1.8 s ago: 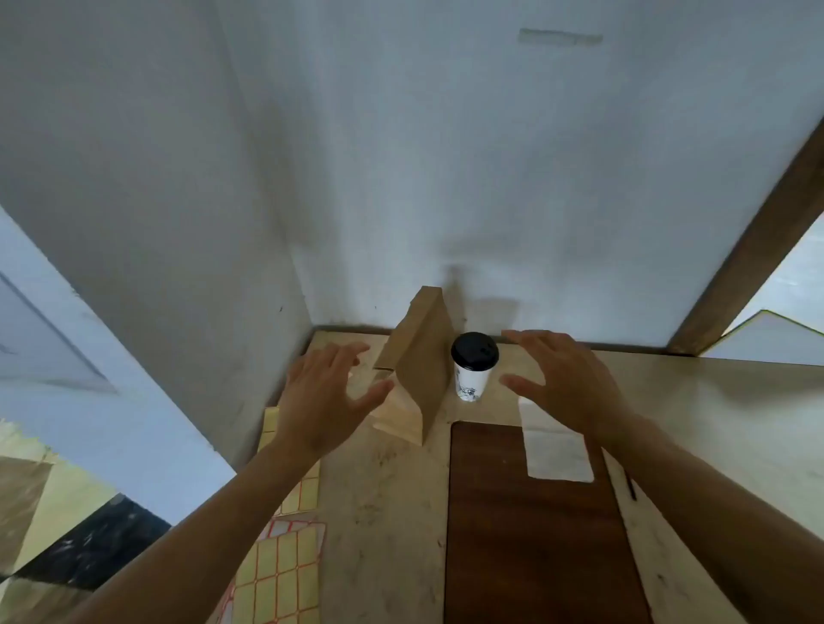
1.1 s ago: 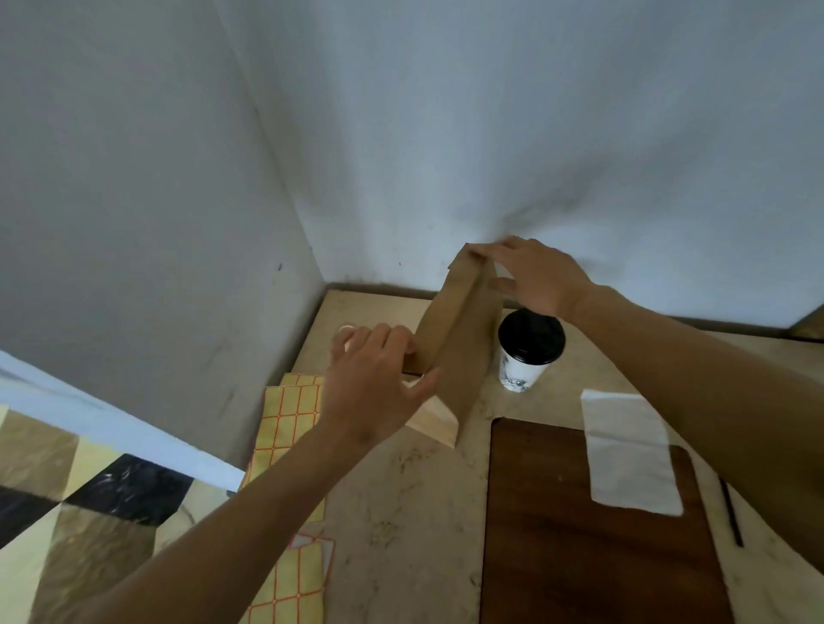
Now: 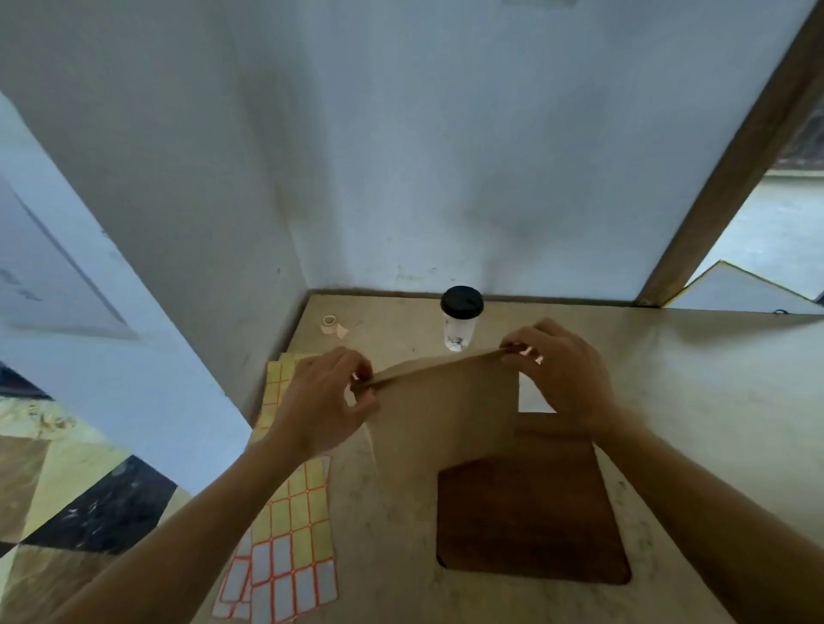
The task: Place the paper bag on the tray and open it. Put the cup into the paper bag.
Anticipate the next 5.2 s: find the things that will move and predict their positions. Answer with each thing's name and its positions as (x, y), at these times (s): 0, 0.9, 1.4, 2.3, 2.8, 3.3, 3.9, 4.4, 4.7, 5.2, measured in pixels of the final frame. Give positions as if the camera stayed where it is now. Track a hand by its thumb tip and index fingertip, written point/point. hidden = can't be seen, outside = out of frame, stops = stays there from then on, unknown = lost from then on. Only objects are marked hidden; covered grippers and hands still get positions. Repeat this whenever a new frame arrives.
brown paper bag: (440, 412) (516, 547) (512, 541) (516, 545) (516, 553) (519, 522) (520, 516) (519, 504) (533, 499) (537, 500)
left hand: (374, 393)/(371, 383) (437, 501)/(442, 482) (461, 493)/(460, 459) (464, 510)/(472, 502) (495, 514)/(471, 505) (487, 506)/(480, 487) (473, 535)/(498, 449) (481, 543)/(501, 438) (478, 532)/(499, 430) (473, 525)/(499, 429)
right hand: (506, 359)/(504, 349) (602, 529)/(597, 511) (565, 497)/(557, 462) (565, 527)/(585, 522) (511, 518)/(498, 502) (508, 547)/(503, 499) (536, 571)/(527, 445) (548, 563)/(517, 445) (519, 465)/(494, 415) (479, 324)/(485, 293)

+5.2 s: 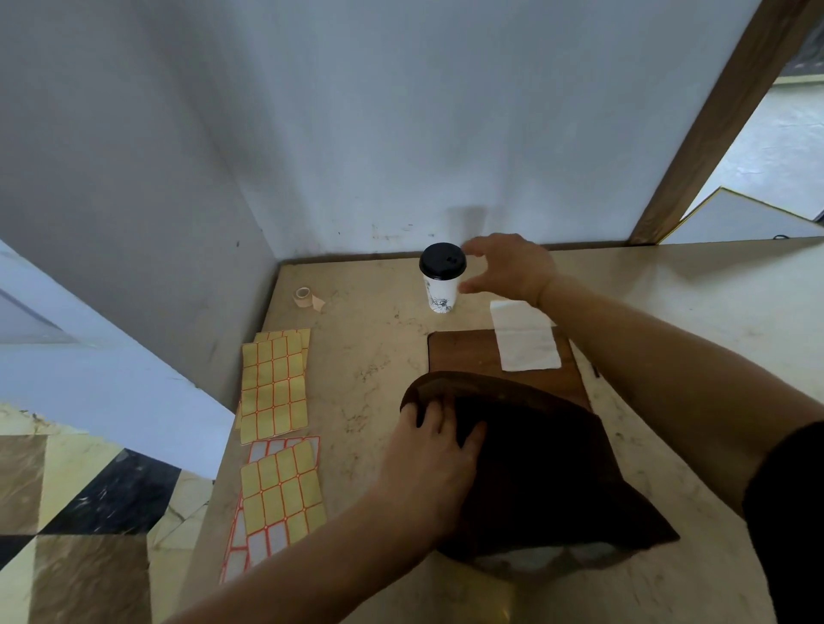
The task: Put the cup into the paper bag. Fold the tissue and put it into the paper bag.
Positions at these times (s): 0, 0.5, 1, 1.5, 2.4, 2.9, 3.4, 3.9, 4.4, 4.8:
brown paper bag: (530, 476) (541, 502) (542, 503) (523, 465) (499, 477) (495, 444) (505, 442) (508, 476) (507, 486) (507, 486)
white paper cup with black lid: (442, 277) (436, 278) (440, 283) (479, 286) hidden hidden hidden hidden hidden hidden
left hand: (465, 506)/(487, 404) (464, 468)/(482, 401) (465, 470)/(486, 397) (472, 524)/(485, 403) (472, 523)/(478, 414) (475, 544)/(483, 406) (480, 537)/(484, 401) (480, 526)/(496, 404) (493, 402)/(496, 383) (470, 317)/(471, 313)
right hand: (459, 288)/(463, 252) (441, 305)/(426, 242) (443, 293)/(432, 256) (479, 305)/(475, 231) (516, 526)/(481, 434) (476, 513)/(463, 467) (455, 532)/(439, 455) (537, 530)/(506, 437) (596, 391)/(580, 374) (580, 325)/(576, 319)

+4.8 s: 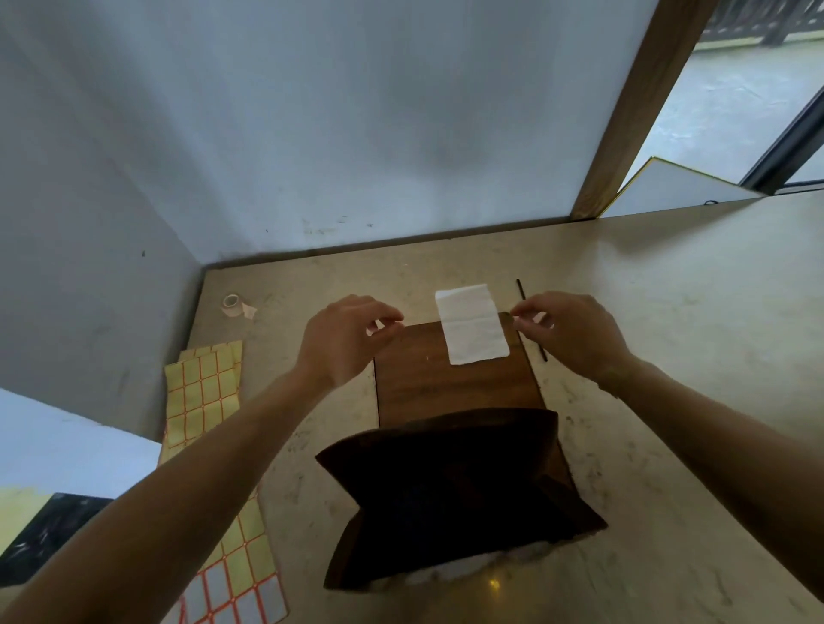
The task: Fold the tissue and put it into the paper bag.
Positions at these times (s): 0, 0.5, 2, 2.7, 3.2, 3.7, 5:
white tissue: (471, 323) (471, 319) (472, 305) (458, 320) (442, 413) (453, 459) (469, 447)
left hand: (399, 320)/(402, 315) (437, 321)/(436, 319) (438, 296)/(439, 294) (413, 285)/(414, 288) (374, 353)/(383, 359) (378, 402)/(398, 406) (410, 367)/(405, 349)
right hand: (516, 317)/(513, 311) (500, 318)/(496, 308) (491, 292)/(496, 295) (474, 291)/(476, 279) (462, 381)/(480, 362) (514, 391)/(488, 399) (500, 381)/(482, 365)

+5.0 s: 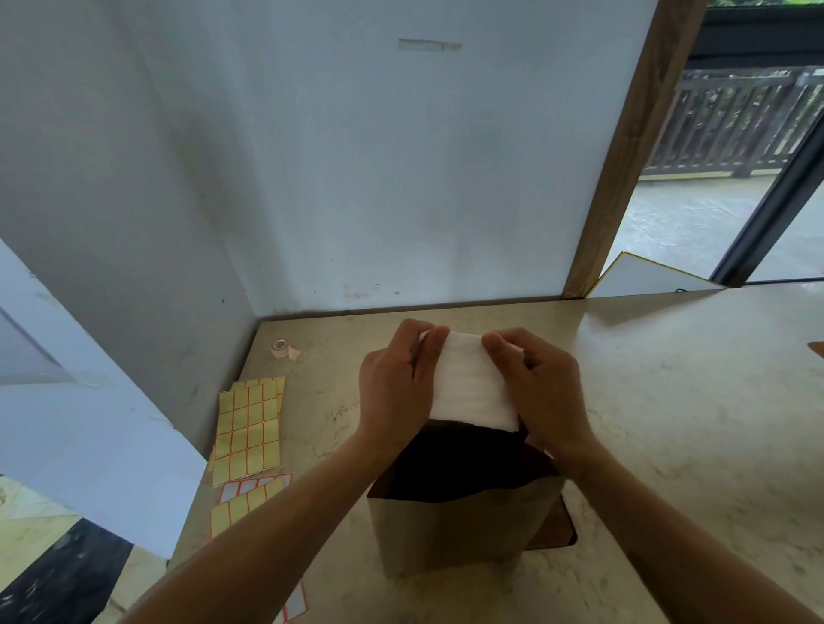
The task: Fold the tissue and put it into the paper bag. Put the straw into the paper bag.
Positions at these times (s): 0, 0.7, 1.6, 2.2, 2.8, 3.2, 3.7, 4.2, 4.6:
brown paper bag: (463, 499) (463, 499) (468, 488) (475, 489) (463, 495) (458, 478) (460, 489) (468, 483) (482, 487)
white tissue: (471, 381) (473, 409) (504, 479) hidden hidden hidden hidden (474, 514) (474, 514)
left hand: (439, 329)/(434, 330) (431, 368)/(422, 380) (418, 529)/(430, 445) (413, 508)/(425, 445) (416, 513)/(426, 456) (425, 492)/(437, 435) (429, 491)/(449, 417) (426, 510)/(449, 416) (433, 522)/(454, 416)
right hand: (488, 336)/(479, 336) (472, 399)/(469, 403) (489, 438)/(491, 448) (461, 453)/(473, 447) (463, 462)/(465, 458) (475, 465)/(467, 459) (492, 484)/(471, 438) (507, 366)/(502, 356) (519, 372)/(532, 370)

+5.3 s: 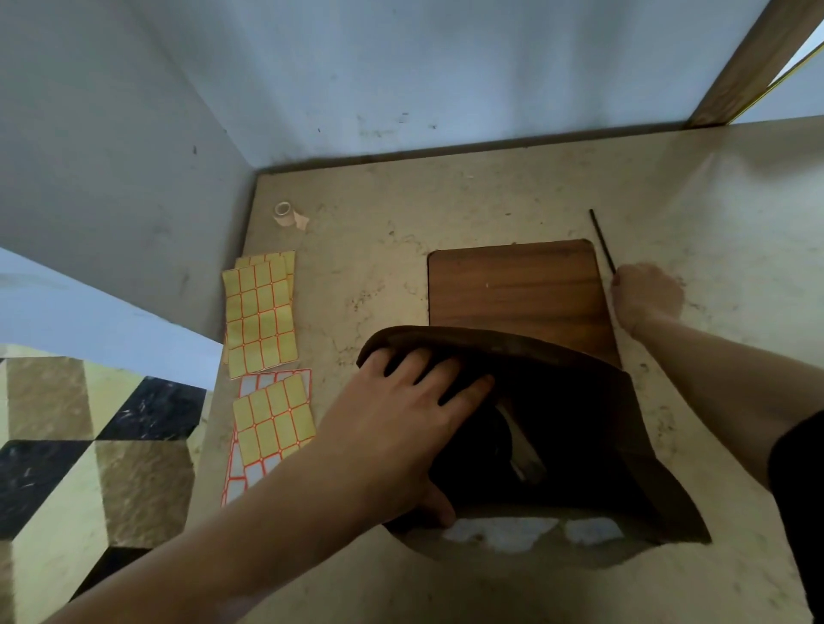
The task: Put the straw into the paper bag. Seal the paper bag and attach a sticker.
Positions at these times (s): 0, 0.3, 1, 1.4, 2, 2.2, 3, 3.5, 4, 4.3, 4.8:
brown paper bag: (534, 448) (534, 448) (520, 452) (515, 463) (508, 454) (506, 454) (508, 443) (507, 445) (518, 466) (514, 536) (510, 499)
thin black straw: (604, 244) (595, 258) hidden hidden hidden hidden hidden hidden hidden hidden hidden
left hand: (466, 500)/(499, 359) (467, 502)/(498, 360) (465, 489)/(505, 368) (463, 468)/(496, 369) (464, 487)/(490, 374) (468, 494)/(494, 370) (465, 475)/(495, 361) (463, 467)/(497, 365) (469, 455)/(505, 367) (448, 457)/(463, 370) (432, 490)/(435, 350)
right hand: (629, 289)/(623, 289) (604, 301)/(610, 280) (560, 363)/(543, 283) (595, 519)/(550, 502) (521, 401)/(514, 404) (521, 388)/(516, 395) (517, 379)/(517, 372) (518, 405)/(514, 404) (566, 429)/(542, 379) (609, 570)/(603, 359) (605, 470)/(589, 355)

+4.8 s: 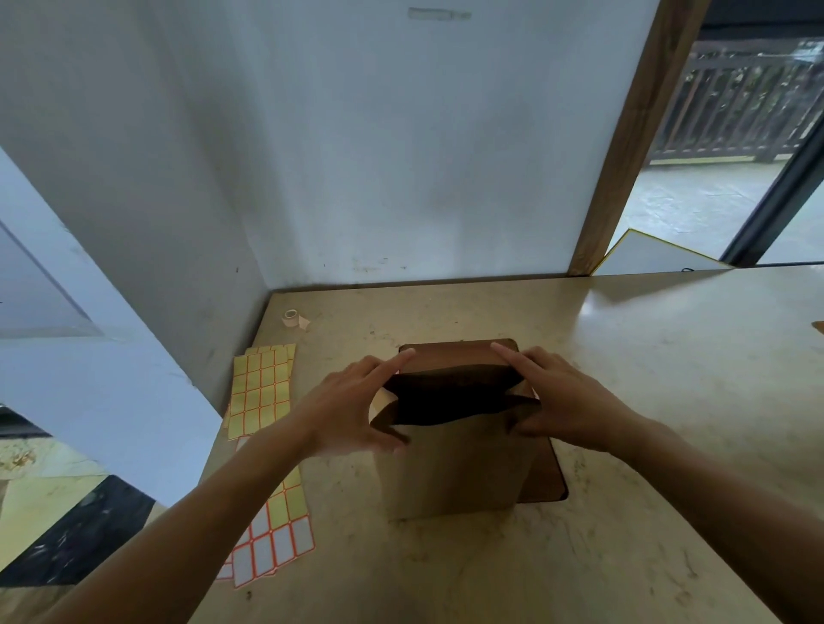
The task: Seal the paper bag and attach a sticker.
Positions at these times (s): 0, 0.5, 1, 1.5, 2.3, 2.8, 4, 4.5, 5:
brown paper bag: (456, 444) (457, 458) (452, 465) (454, 471) (459, 469) (455, 446) (449, 435) (477, 427) (477, 427)
left hand: (407, 442)/(410, 349) (403, 405)/(419, 391) (407, 402)/(423, 390) (431, 430)/(427, 420) (390, 435)/(387, 432) (388, 402)/(390, 399) (348, 415)/(348, 405) (209, 487)/(203, 478) (237, 534)/(228, 499)
right hand: (511, 426)/(491, 349) (498, 405)/(495, 409) (472, 427)/(464, 410) (473, 421)/(464, 420) (520, 434)/(510, 421) (518, 402)/(510, 390) (470, 398)/(468, 384) (311, 471)/(311, 456) (278, 507)/(286, 485)

